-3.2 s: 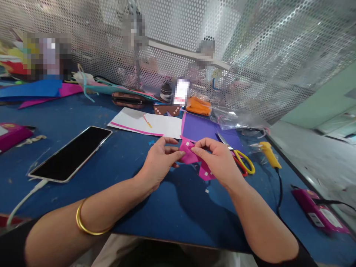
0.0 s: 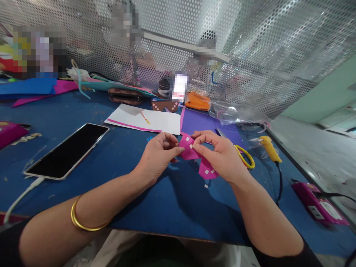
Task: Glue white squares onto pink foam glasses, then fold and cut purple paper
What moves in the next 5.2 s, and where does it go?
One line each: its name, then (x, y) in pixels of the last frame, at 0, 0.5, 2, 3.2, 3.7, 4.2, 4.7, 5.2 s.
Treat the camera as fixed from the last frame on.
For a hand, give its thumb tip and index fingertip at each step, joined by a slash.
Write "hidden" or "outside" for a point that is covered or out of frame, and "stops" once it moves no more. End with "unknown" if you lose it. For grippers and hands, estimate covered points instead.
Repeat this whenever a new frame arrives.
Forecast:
pink foam glasses: (197, 154) (196, 156) (196, 157) (197, 159) (200, 154) (202, 148) (200, 143) (200, 143)
small white square: (191, 146) (188, 146) (188, 148) hidden (189, 144) (183, 139) (180, 135) (180, 135)
left hand: (187, 148)/(178, 143) (187, 149)/(181, 142) (188, 147)/(182, 142) (188, 147)/(183, 144) (189, 146)/(184, 145) (188, 147)/(185, 148) (184, 143)/(181, 143) (183, 144)/(181, 143)
right hand: (194, 145)/(193, 149) (192, 145)/(192, 149) (192, 147)/(193, 147) (192, 148)/(195, 142) (201, 144)/(201, 140) (243, 126)/(245, 124) (258, 142)/(266, 150) (264, 149)/(268, 148)

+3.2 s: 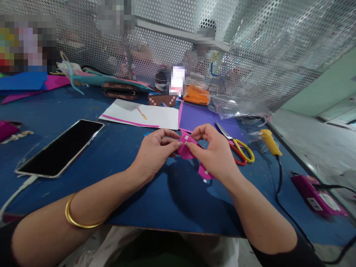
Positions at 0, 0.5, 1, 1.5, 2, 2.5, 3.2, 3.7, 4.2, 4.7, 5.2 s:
pink foam glasses: (195, 154) (197, 149) (199, 142) (197, 137) (198, 138) (198, 138) (198, 137) (199, 139) stops
yellow hot glue gun: (270, 142) (270, 142) (268, 137) (267, 135) (265, 136) (271, 134) (315, 119) (218, 172) (215, 172) stops
small white square: hidden (186, 138) (180, 134) (177, 130) (177, 130) (177, 131) (178, 131) (182, 134) stops
right hand: (189, 142)/(193, 137) (198, 139)/(198, 134) (243, 119)/(245, 117) (258, 136)/(266, 143) (263, 142)/(267, 142) (269, 136)/(273, 136) (293, 125)/(282, 119) (207, 171)/(209, 168) (205, 172)/(208, 171) stops

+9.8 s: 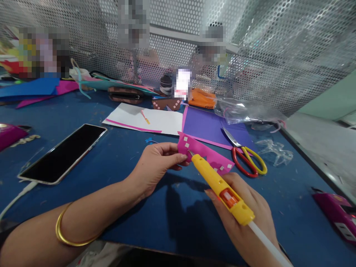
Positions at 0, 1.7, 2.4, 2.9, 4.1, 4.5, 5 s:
pink foam glasses: (205, 153) (201, 143) (200, 144) (200, 143) (202, 146) (205, 152) (195, 152)
yellow hot glue gun: (222, 188) (305, 133) (279, 143) (285, 150) stops
small white square: hidden (211, 197) (211, 197) (210, 197) hidden (208, 196) (189, 154)
small white square: (187, 145) (178, 135) (178, 136) (178, 135) (179, 137) (185, 143) (187, 145)
left hand: (190, 155)/(190, 153) (184, 146)/(180, 145) (185, 146)/(181, 145) (184, 146)/(179, 143) (184, 147)/(181, 148) (188, 153)/(187, 153) (190, 155)/(190, 153)
right hand: (209, 187)/(216, 187) (287, 140)/(286, 139) (284, 141)/(284, 148) (213, 192)/(212, 195) (214, 194)/(215, 201) (213, 182)/(213, 192) (195, 151)/(196, 156)

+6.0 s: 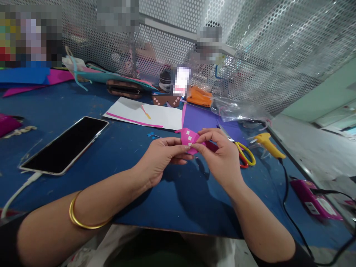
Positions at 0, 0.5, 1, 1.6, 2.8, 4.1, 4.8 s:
small white square: (190, 145) (191, 143) (193, 143) (195, 142) stops
right hand: (195, 142)/(197, 145) (199, 141)/(199, 144) (194, 144)/(198, 145) (197, 144)/(198, 144) (196, 144)/(199, 146) (197, 143)/(198, 145) (206, 138)/(206, 137)

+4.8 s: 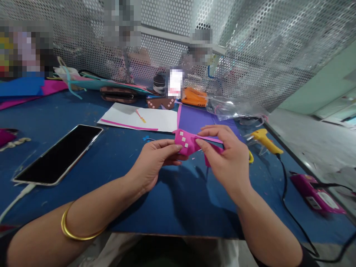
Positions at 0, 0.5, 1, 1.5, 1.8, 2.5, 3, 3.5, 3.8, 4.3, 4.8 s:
pink foam glasses: (195, 144) (198, 146) stops
small white square: (184, 139) (187, 142) (187, 145) stops
left hand: (186, 144)/(186, 146) (191, 149)/(190, 150) (194, 153)/(190, 152) (193, 152)/(190, 152) (194, 152)/(190, 153) (193, 151)/(190, 153) (193, 151)/(192, 152) (193, 150)/(191, 153) (194, 151)/(191, 152) (194, 152)/(191, 152) (192, 149)/(192, 152)
right hand: (198, 139)/(198, 138) (196, 146)/(196, 141) (197, 145)/(194, 144) (198, 146)/(194, 144) (198, 147)/(195, 144) (197, 148)/(193, 144) (197, 150)/(195, 146) (197, 149)/(195, 146) (197, 150)/(195, 146) (198, 148)/(194, 146) (191, 151)/(192, 145)

